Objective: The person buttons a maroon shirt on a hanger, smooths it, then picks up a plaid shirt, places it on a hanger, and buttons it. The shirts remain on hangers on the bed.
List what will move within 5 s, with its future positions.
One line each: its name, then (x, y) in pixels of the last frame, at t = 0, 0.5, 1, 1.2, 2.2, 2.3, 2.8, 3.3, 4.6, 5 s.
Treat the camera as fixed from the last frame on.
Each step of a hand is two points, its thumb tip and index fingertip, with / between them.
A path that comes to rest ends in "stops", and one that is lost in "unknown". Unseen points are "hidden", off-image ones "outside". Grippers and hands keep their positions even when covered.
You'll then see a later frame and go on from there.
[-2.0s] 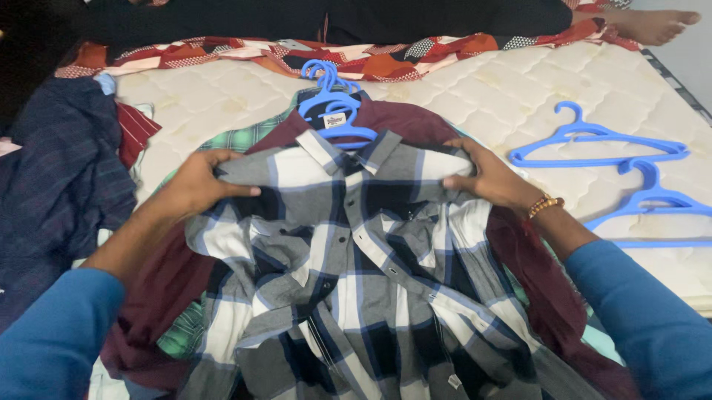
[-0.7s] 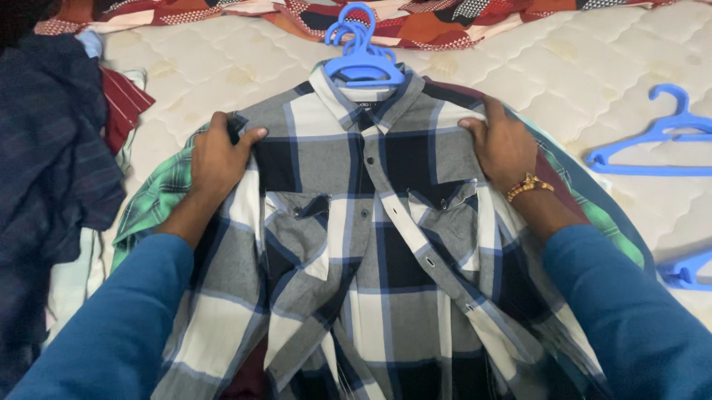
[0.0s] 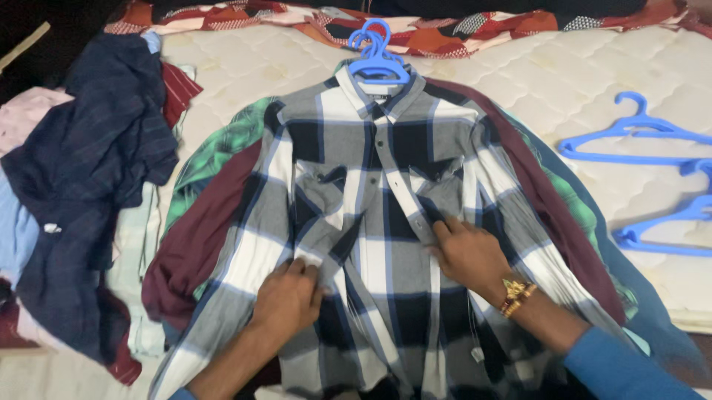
grey plaid shirt on blue hanger: (380, 222) (379, 242) (382, 234) (383, 233) (386, 226) (385, 228) (382, 226) (384, 227) (386, 236) (383, 239)
left hand: (326, 286)/(313, 270) (229, 217)/(213, 215) (359, 326)/(354, 309) (365, 239)/(360, 237) (382, 196)/(382, 195) (382, 198)/(382, 197) (381, 199)/(382, 197) (380, 198)/(382, 200) (377, 211)/(374, 202) (378, 236)/(371, 235)
right hand: (432, 246)/(442, 234) (443, 242)/(451, 235) (435, 246)/(434, 249) (421, 218)/(425, 217) (391, 195)/(395, 192) (389, 197)/(392, 193) (392, 198)/(388, 194) (385, 203)/(387, 199) (395, 195)/(389, 200) (391, 235)/(401, 216)

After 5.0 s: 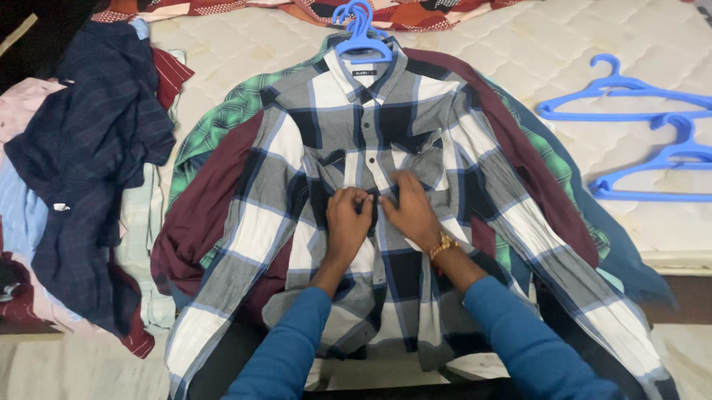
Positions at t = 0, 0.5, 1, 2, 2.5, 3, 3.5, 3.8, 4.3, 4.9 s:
right hand: (382, 197)/(391, 179) (388, 193)/(394, 196) (381, 200)/(380, 200) (375, 204)/(377, 204) (376, 205)/(377, 203) (375, 203)/(378, 204) (377, 203)/(379, 204) (374, 213)/(381, 204) (388, 198)/(383, 200) (389, 201)/(381, 200)

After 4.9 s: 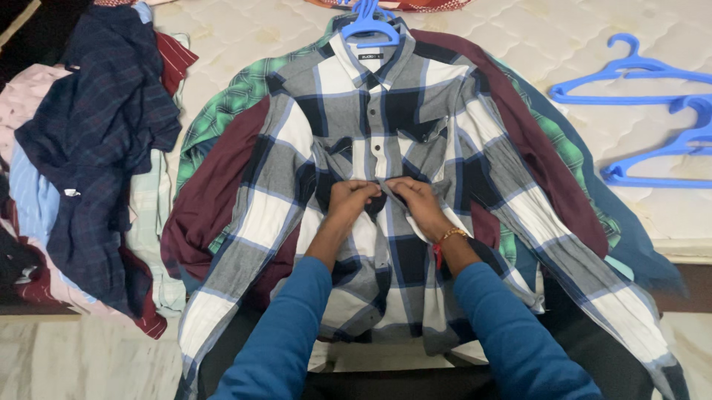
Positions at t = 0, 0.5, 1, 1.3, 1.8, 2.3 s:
left hand: (375, 187)/(377, 187) (379, 185)/(382, 185) (381, 183)/(378, 188) (378, 186)/(377, 189) (377, 192)/(372, 193) (319, 174)/(306, 171)
right hand: (393, 188)/(385, 187) (392, 188)/(388, 185) (384, 192)/(385, 189) (386, 191)/(385, 189) (390, 190)/(384, 192) (408, 169)/(416, 163)

